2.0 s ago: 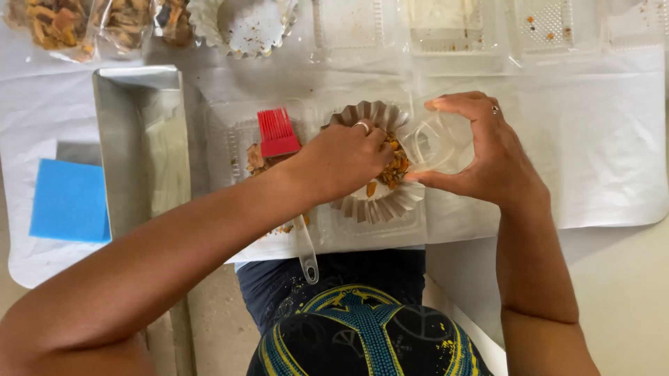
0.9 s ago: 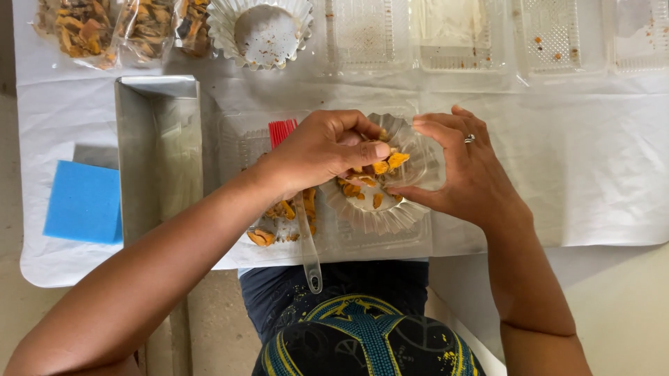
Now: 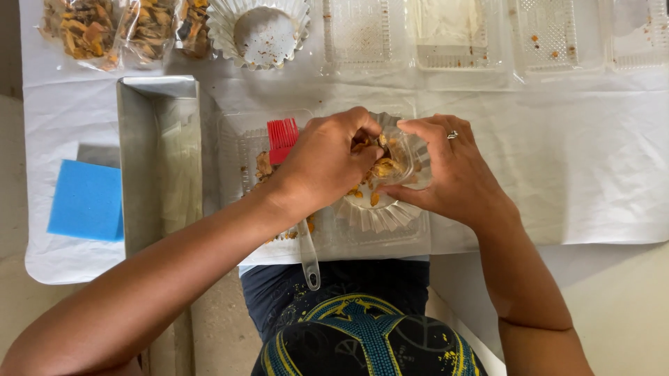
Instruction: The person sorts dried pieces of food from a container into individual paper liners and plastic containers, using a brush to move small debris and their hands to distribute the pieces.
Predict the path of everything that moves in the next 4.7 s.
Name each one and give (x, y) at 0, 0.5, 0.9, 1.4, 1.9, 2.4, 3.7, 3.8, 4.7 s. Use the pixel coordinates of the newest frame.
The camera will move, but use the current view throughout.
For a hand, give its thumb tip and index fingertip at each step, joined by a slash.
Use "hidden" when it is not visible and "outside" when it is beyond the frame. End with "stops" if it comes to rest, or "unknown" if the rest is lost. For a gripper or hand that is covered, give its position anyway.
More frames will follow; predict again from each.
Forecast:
small clear plastic bag: (400, 157) (403, 154) (406, 154) (420, 162) (412, 176) (413, 174) (458, 160) (456, 160) (435, 162)
bunch of dried orange food pieces: (383, 162) (391, 161) (396, 159) (418, 164) (419, 176) (418, 179) (462, 163) (460, 163) (444, 168)
left hand: (377, 150)/(379, 143) (385, 143)/(379, 173) (379, 137)/(388, 123) (415, 161)/(438, 121) (399, 184)/(395, 172) (413, 164)/(383, 158) (373, 169)/(382, 166) (370, 172)/(381, 169) (401, 166)/(398, 163)
right hand: (383, 197)/(405, 127) (384, 198)/(411, 114) (384, 196)/(413, 112) (392, 196)/(427, 118) (377, 220)/(415, 144) (383, 216)/(414, 140) (417, 194)/(463, 126) (416, 193)/(460, 127) (405, 195)/(440, 126)

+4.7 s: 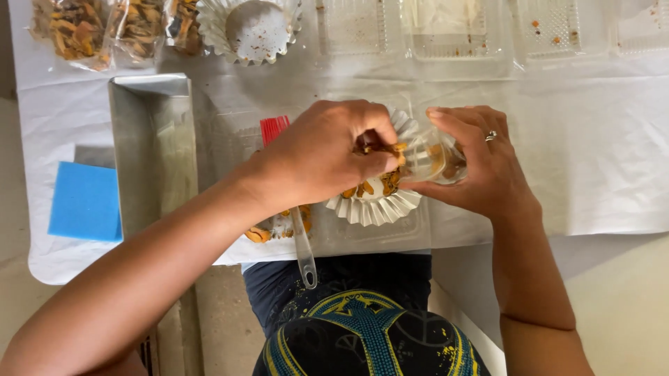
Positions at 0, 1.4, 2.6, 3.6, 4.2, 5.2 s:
small clear plastic bag: (432, 155) (414, 165) (415, 165) (450, 146) (435, 149) (420, 152)
bunch of dried orange food pieces: (441, 160) (407, 166) (421, 174) (450, 153) (436, 153) (420, 155)
left hand: (396, 159)/(393, 156) (375, 184)/(383, 142) (419, 168)/(369, 154) (351, 180)/(367, 172) (410, 139)/(389, 141) (376, 163)/(430, 113)
right hand: (403, 188)/(437, 117) (389, 211)/(416, 118) (381, 206)/(411, 128) (412, 181)/(461, 106) (395, 181)/(450, 108) (383, 170)/(422, 115)

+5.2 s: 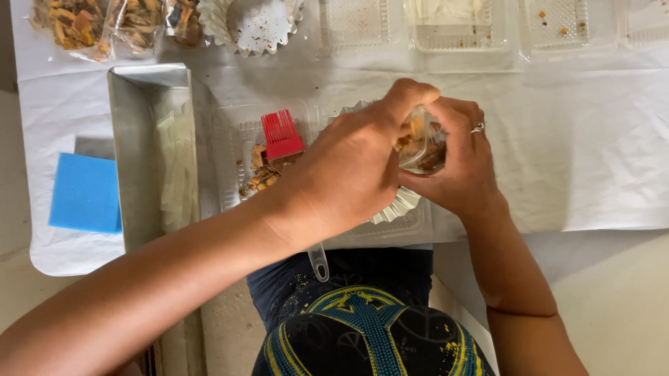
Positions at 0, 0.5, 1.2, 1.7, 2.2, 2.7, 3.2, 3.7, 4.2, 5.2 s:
small clear plastic bag: (423, 143) (482, 141) (461, 144) (429, 149) (419, 144) (416, 155) (416, 161) (471, 129) (465, 132) (454, 140)
bunch of dried orange food pieces: (423, 146) (479, 144) (462, 149) (429, 151) (414, 150) (411, 159) (413, 167) (472, 133) (466, 134) (453, 142)
left hand: (379, 153)/(435, 100) (369, 174)/(397, 158) (385, 162)/(393, 170) (357, 153)/(388, 143) (381, 151)/(426, 102) (391, 158)/(400, 143) (398, 163)/(396, 164) (403, 132)/(404, 127) (376, 166)/(379, 166) (373, 157)/(388, 152)
right hand: (386, 162)/(427, 104) (436, 174)/(519, 103) (422, 176)/(483, 109) (397, 185)/(438, 110) (388, 176)/(422, 107) (389, 198)/(427, 116) (385, 204)/(417, 124) (435, 171)/(498, 86) (427, 171)/(488, 93) (415, 176)/(470, 100)

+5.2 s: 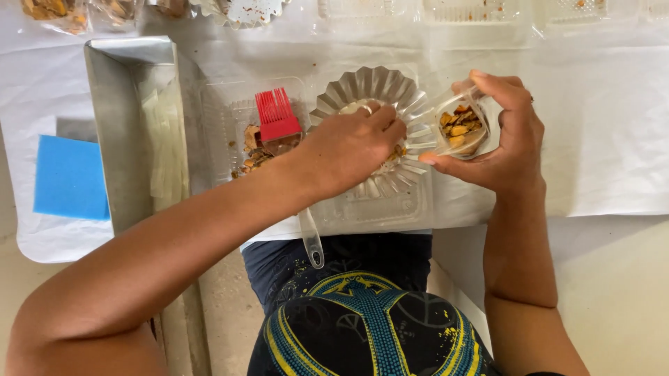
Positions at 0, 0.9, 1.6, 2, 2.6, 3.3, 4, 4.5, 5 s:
small clear plastic bag: (461, 123) (457, 126) (430, 132) (430, 130) (462, 115) (444, 126) (453, 124) (458, 123) (460, 122)
bunch of dried orange food pieces: (460, 125) (455, 128) (427, 135) (430, 137) (461, 117) (443, 127) (452, 125) (456, 125) (459, 124)
left hand: (374, 141)/(390, 136) (371, 157)/(379, 161) (402, 120)/(403, 113) (391, 121)/(423, 88) (358, 166)/(369, 132) (347, 148)/(343, 155) (350, 129)/(370, 122) (374, 132)/(383, 127) (351, 122)/(362, 122)
right hand: (419, 161)/(481, 79) (414, 164)/(478, 82) (389, 159)/(437, 93) (397, 143)/(428, 92) (419, 153)/(490, 73) (409, 163)/(465, 82) (416, 161)/(475, 81) (418, 161)/(478, 81) (422, 159)/(485, 82)

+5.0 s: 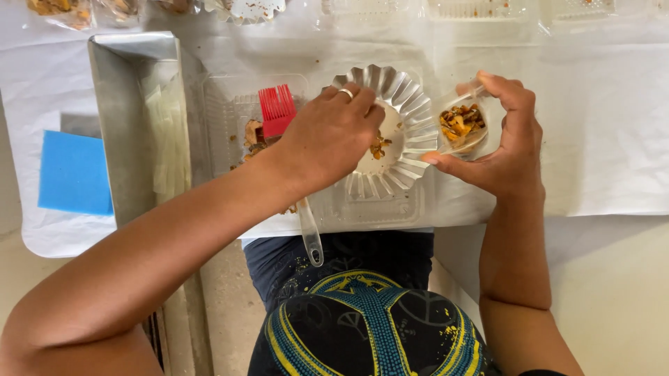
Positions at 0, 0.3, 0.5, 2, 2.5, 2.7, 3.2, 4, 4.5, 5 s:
small clear plastic bag: (462, 121) (457, 124) (454, 126) (480, 116) (477, 117) (468, 119) (459, 127) (463, 138) (502, 129) (503, 129)
bunch of dried orange food pieces: (461, 123) (456, 125) (452, 128) (477, 116) (475, 117) (466, 119) (458, 126) (463, 141) (499, 130) (499, 131)
left hand: (353, 121)/(363, 121) (374, 150)/(381, 143) (376, 157)/(385, 159) (368, 168)/(392, 157) (347, 149)/(365, 151) (360, 150)/(379, 152) (379, 125)/(390, 125) (450, 192)/(467, 135) (403, 121)/(430, 70) (378, 123)/(379, 131)
right hand: (424, 158)/(488, 81) (419, 160)/(481, 83) (417, 165)/(476, 85) (436, 152)/(514, 77) (434, 153)/(509, 76) (426, 156)/(498, 79) (417, 164)/(488, 85) (408, 145)/(508, 105) (433, 160)/(555, 87) (446, 159)/(546, 95)

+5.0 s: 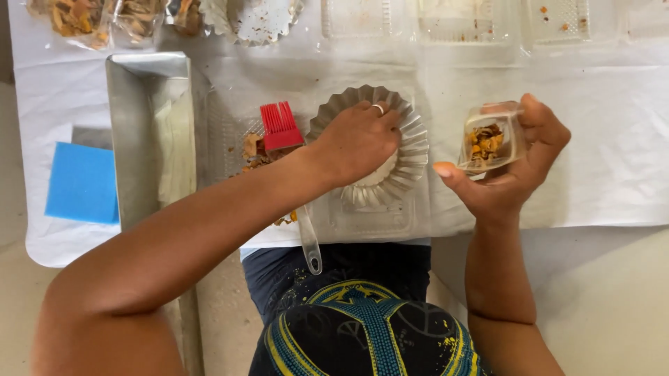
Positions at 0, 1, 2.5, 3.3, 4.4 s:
small clear plastic bag: (489, 140) (460, 156) (365, 238) (410, 290) (84, 95)
bunch of dried orange food pieces: (485, 142) (455, 157) (364, 246) (407, 298) (85, 96)
left hand: (376, 137)/(377, 145) (446, 217)/(438, 143) (342, 211)/(359, 219) (356, 312)/(344, 298) (58, 93)/(9, 75)
right hand: (438, 168)/(526, 110) (397, 171)/(497, 118) (394, 219)/(394, 209) (458, 258)/(470, 242) (518, 212)/(506, 172)

